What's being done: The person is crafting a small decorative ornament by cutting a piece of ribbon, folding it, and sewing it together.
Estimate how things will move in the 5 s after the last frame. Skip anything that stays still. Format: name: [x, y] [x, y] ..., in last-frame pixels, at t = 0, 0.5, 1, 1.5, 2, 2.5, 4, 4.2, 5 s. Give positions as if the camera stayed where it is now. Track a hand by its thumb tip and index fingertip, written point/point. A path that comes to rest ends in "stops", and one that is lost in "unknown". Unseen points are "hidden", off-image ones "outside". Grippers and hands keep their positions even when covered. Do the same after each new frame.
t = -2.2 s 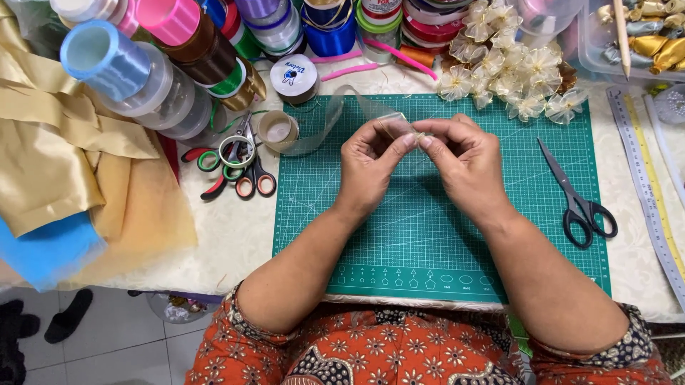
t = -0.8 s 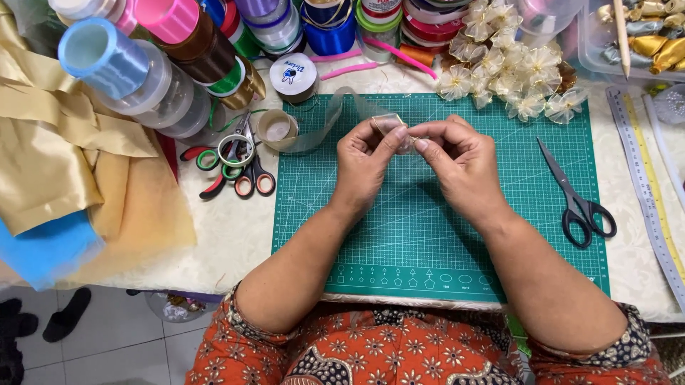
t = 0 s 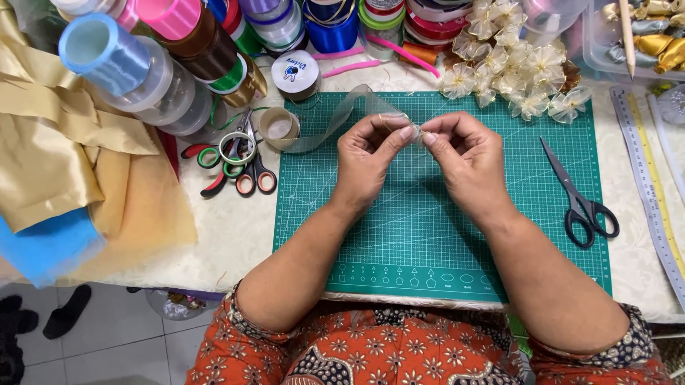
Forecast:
left hand: [410, 128]/[407, 120] [401, 125]/[403, 123] [391, 118]/[404, 115] [403, 123]/[401, 115] [415, 132]/[413, 124] [408, 127]/[405, 120] [407, 129]/[405, 123] [412, 132]/[409, 126] [412, 131]/[408, 125]

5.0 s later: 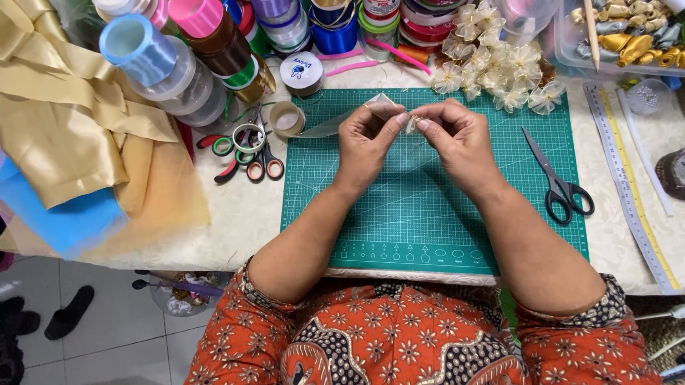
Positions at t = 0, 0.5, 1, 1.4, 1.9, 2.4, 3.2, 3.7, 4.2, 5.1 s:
small roll of sheer beige ribbon: [286, 119] [286, 119] [286, 119] [286, 119] [286, 119] [286, 119] [296, 120] [295, 120] [295, 120] [303, 125]

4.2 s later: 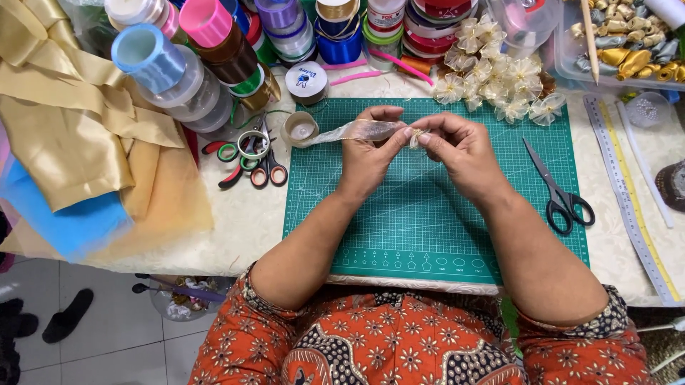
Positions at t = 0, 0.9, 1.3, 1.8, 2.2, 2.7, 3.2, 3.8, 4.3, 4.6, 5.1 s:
left hand: [410, 129]/[399, 112] [406, 127]/[401, 111] [406, 128]/[399, 110] [409, 131]/[399, 109] [412, 134]/[411, 135] [411, 136]/[410, 130] [413, 129]/[408, 121] [413, 130]/[407, 122] [419, 131]/[415, 125] [405, 123]/[405, 121] [410, 129]/[405, 120]

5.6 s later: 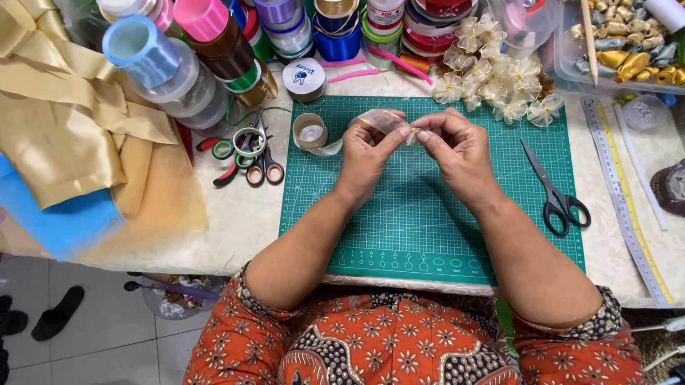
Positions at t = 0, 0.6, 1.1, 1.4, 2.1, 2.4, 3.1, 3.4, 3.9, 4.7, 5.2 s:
small roll of sheer beige ribbon: [309, 132] [309, 132] [312, 130] [314, 130] [320, 131] [319, 129] [323, 133] [322, 132] [322, 132] [326, 134] [328, 136]

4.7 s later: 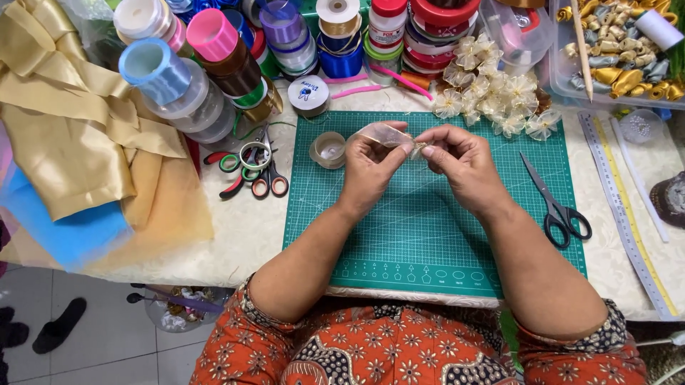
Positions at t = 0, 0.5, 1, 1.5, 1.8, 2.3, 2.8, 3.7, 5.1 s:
sheer gold-edged ribbon: [407, 143] [407, 145] [408, 145] [407, 147] [409, 146] [409, 149] [410, 148] [417, 146] [431, 171]
left hand: [414, 146]/[407, 124] [413, 146]/[410, 140] [415, 147]/[408, 137] [408, 143]/[404, 129] [411, 143]/[406, 127] [411, 148]/[408, 132] [411, 147]/[392, 151] [420, 150]/[417, 143] [429, 162]/[431, 160]

